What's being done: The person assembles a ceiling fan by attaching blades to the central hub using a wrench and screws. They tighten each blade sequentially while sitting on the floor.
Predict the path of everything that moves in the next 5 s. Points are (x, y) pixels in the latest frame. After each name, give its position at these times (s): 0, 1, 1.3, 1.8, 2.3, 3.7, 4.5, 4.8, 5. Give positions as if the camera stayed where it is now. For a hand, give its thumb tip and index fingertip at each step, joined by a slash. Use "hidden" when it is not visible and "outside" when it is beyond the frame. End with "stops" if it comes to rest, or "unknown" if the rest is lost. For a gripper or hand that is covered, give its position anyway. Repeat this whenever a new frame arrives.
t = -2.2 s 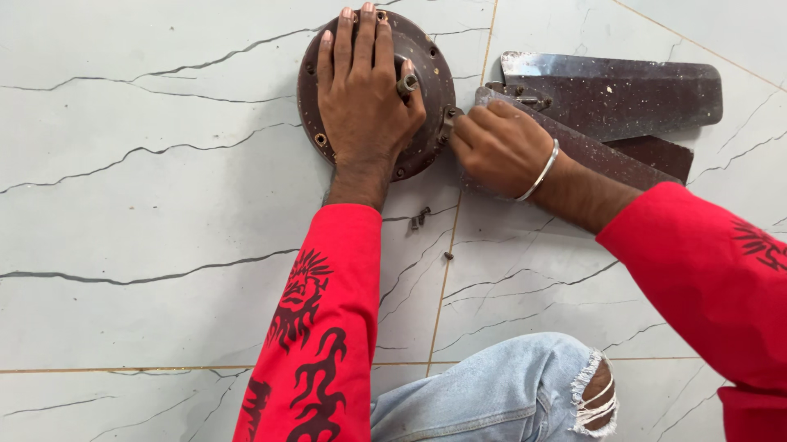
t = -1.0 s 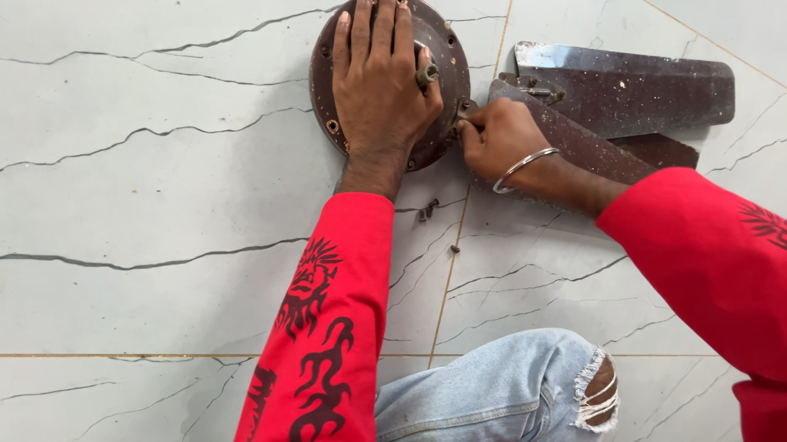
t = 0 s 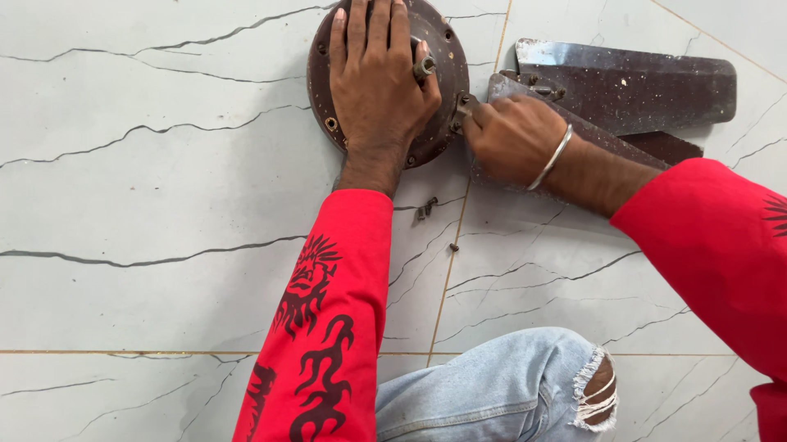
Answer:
left hand: (419, 46)/outside (420, 48)/outside (419, 50)/(396, 10) (414, 45)/(395, 5) (410, 47)/(387, 7) (412, 48)/(392, 14) (415, 49)/(399, 29) stops
right hand: (472, 129)/(481, 116) (482, 130)/(480, 119) (480, 123)/(490, 118) (473, 127)/(482, 140) (466, 126)/(467, 143) (487, 129)/(481, 121) (486, 125)/(482, 112) (488, 125)/(491, 112) (489, 128)/(481, 110)

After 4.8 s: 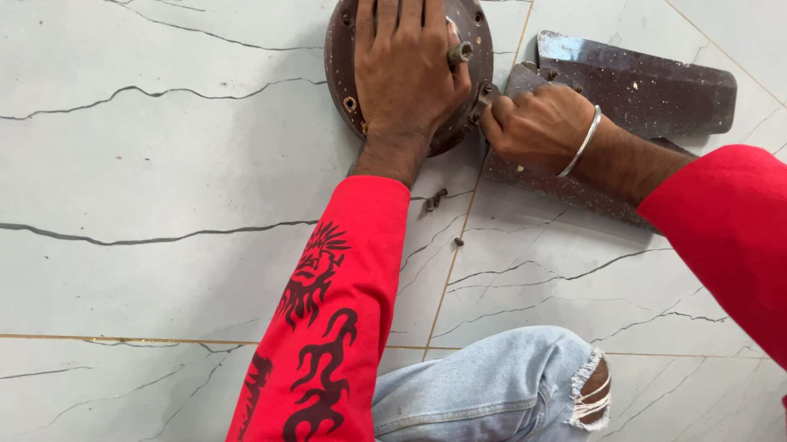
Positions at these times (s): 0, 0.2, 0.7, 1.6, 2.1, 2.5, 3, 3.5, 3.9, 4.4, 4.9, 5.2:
right hand: (508, 119)/(512, 104) (509, 122)/(501, 102) (485, 116)/(494, 130) (505, 132)/(499, 124) (503, 124)/(505, 117) (505, 124)/(502, 111) (494, 115)/(502, 112) (481, 111)/(485, 121) (482, 112)/(481, 128) (491, 115)/(503, 111) (480, 110)/(494, 113) (485, 108)/(493, 127)

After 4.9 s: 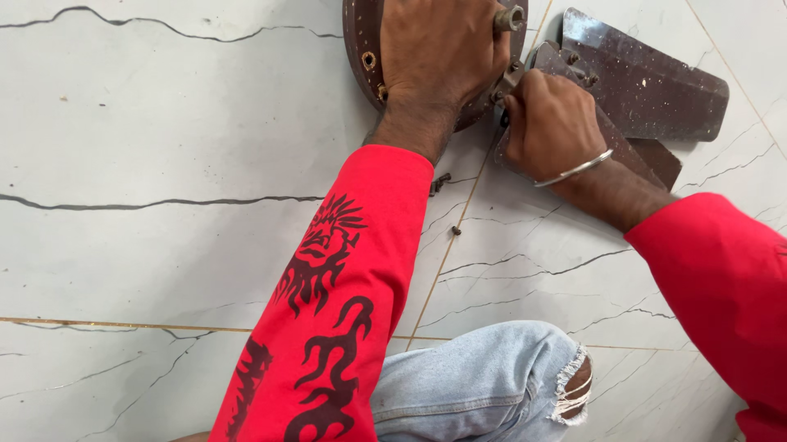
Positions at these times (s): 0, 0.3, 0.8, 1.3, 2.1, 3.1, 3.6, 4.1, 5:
small metal wrench: (509, 82) (513, 81) (523, 84) (530, 83) (517, 77) (522, 79) (523, 74) (516, 65) (516, 70)
left hand: (498, 17)/(474, 24) (498, 18)/(473, 25) (499, 7)/outside (494, 5)/outside (493, 7)/outside unknown
right hand: (511, 97)/(523, 102) (512, 95)/(517, 117) (530, 93)/(528, 116) (532, 107)/(541, 101) (531, 95)/(541, 100) (532, 91)/(537, 102) (540, 97)/(547, 91) (528, 94)/(537, 84) (510, 80)/(511, 100)

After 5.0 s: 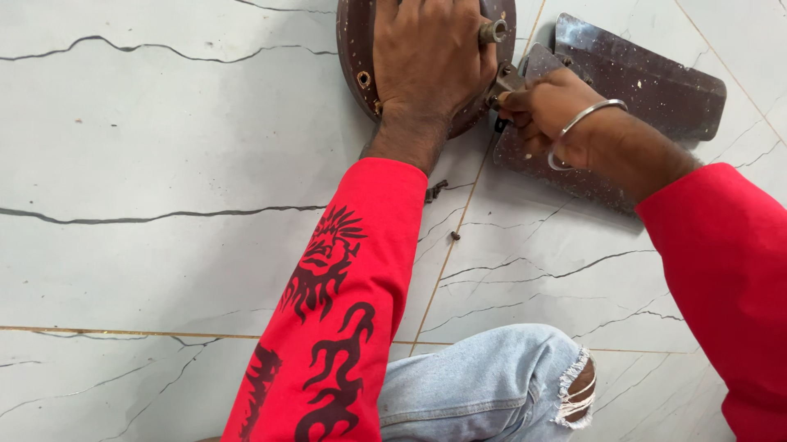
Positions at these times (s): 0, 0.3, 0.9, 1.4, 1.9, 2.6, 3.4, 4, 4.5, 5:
small metal wrench: (507, 86) (503, 87) (496, 84) (499, 89) (506, 90) (505, 87) hidden hidden hidden (492, 97)
left hand: (484, 21)/(459, 21) (481, 22)/(457, 26) (483, 26)/(462, 32) (484, 26)/(463, 26) (483, 23)/(458, 27) (480, 16)/(455, 23) (480, 21)/outside (490, 33)/outside (492, 46)/outside (496, 36)/outside
right hand: (502, 95)/(503, 114) (510, 102)/(522, 107) (503, 108)/(517, 103) (498, 100)/(512, 113) (514, 99)/(510, 114) (506, 106)/(516, 102) (522, 120)/(525, 110) (521, 129)/(521, 108) (493, 121)/(502, 110) (490, 106)/(487, 120)

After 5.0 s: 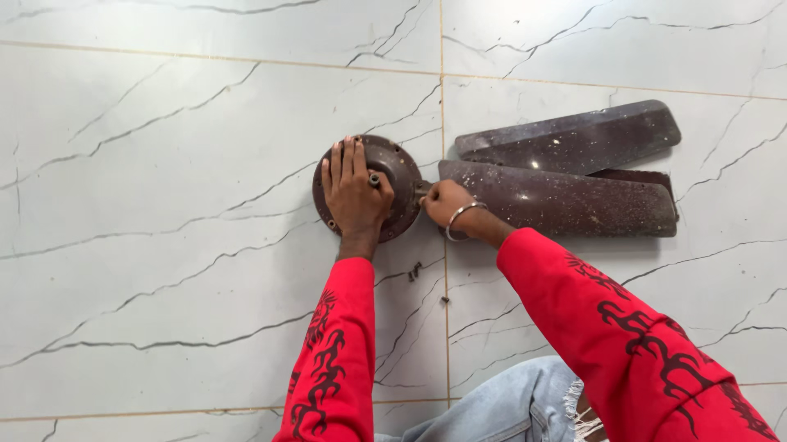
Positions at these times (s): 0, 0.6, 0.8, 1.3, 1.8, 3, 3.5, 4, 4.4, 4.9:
right hand: (422, 199)/(430, 206) (431, 198)/(422, 192) (425, 199)/(423, 196) (420, 201)/(424, 198) (417, 199)/(426, 192) (422, 200)/(419, 198) (423, 198)/(436, 197) (432, 195)/(439, 195) (428, 198)/(429, 204) (441, 201)/(442, 190)

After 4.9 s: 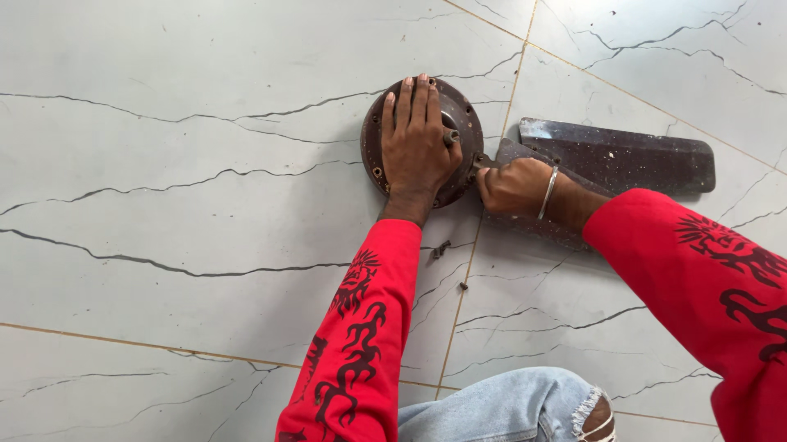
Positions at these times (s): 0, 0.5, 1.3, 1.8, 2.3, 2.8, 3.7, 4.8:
right hand: (496, 185)/(501, 174) (494, 177)/(491, 189) (487, 182)/(488, 183) (497, 180)/(504, 178) (488, 169)/(493, 172) (487, 174)/(485, 183) (492, 184)/(496, 183) (491, 178)/(501, 183)

